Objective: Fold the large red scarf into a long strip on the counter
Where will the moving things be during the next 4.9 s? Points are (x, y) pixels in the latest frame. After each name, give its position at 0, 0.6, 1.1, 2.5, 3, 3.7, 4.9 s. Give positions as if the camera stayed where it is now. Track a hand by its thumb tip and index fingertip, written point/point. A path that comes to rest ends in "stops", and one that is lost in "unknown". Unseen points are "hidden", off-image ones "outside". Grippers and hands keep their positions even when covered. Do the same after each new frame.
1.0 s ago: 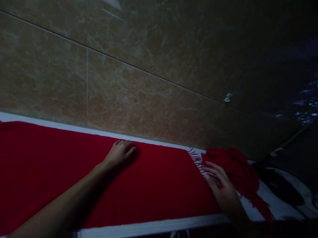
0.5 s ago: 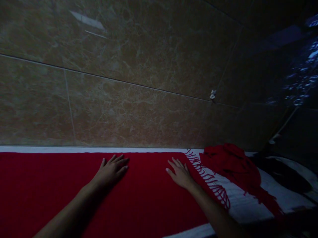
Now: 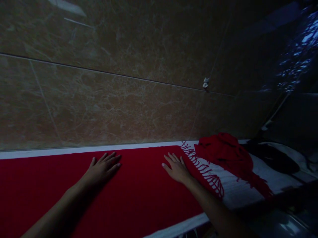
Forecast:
right hand: (162, 166)/(163, 157) (160, 163)/(157, 150) (159, 162)/(158, 149) (157, 165)/(152, 158) (155, 164)/(152, 158) (164, 159)/(167, 151) (166, 159)/(169, 151)

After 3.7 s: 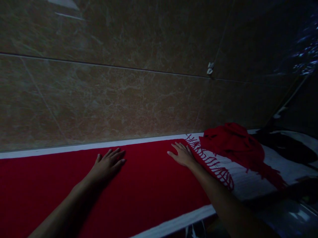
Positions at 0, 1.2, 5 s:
left hand: (123, 160)/(124, 151) (124, 160)/(124, 152) (61, 159)/(65, 151)
right hand: (167, 152)/(171, 145) (170, 152)/(173, 145) (175, 142)/(175, 138)

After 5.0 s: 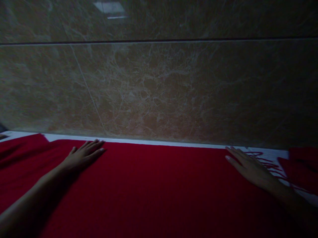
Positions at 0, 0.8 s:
left hand: (99, 150)/(104, 142) (96, 147)/(98, 147)
right hand: (227, 157)/(225, 149) (235, 156)/(232, 156)

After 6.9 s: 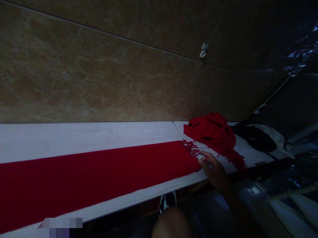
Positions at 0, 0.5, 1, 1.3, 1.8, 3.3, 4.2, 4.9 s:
large red fringed scarf: (75, 183) (78, 181) (67, 184) (67, 184) (67, 184) (64, 185) (48, 190) (48, 190)
right hand: (201, 159)/(198, 152) (199, 161)/(197, 154) (183, 148)/(179, 141) (151, 155)/(152, 143) (152, 161)/(153, 146) (128, 195)/(128, 199) (111, 177)/(115, 156) (108, 179)/(112, 155)

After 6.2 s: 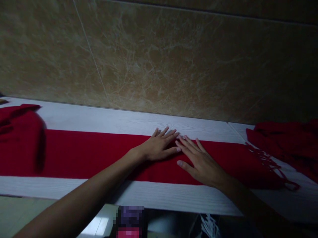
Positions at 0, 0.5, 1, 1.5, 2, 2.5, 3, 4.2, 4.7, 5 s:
left hand: (181, 151)/(180, 135) (178, 153)/(179, 138) (174, 151)/(179, 142) (174, 151)/(181, 142) (175, 154)/(182, 143) (175, 146)/(181, 144) (169, 146)/(182, 137) (170, 144)/(181, 135) (172, 143)/(180, 141) (172, 144)/(180, 143)
right hand: (176, 163)/(175, 143) (180, 167)/(178, 150) stops

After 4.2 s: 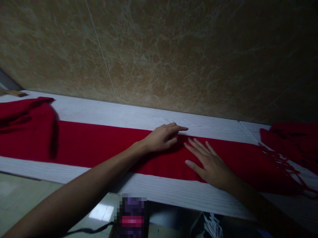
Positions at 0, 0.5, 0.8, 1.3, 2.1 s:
left hand: (175, 139)/(188, 130) (177, 138)/(186, 137) (177, 139)/(186, 139) (180, 141)/(187, 141) (185, 152)/(187, 138)

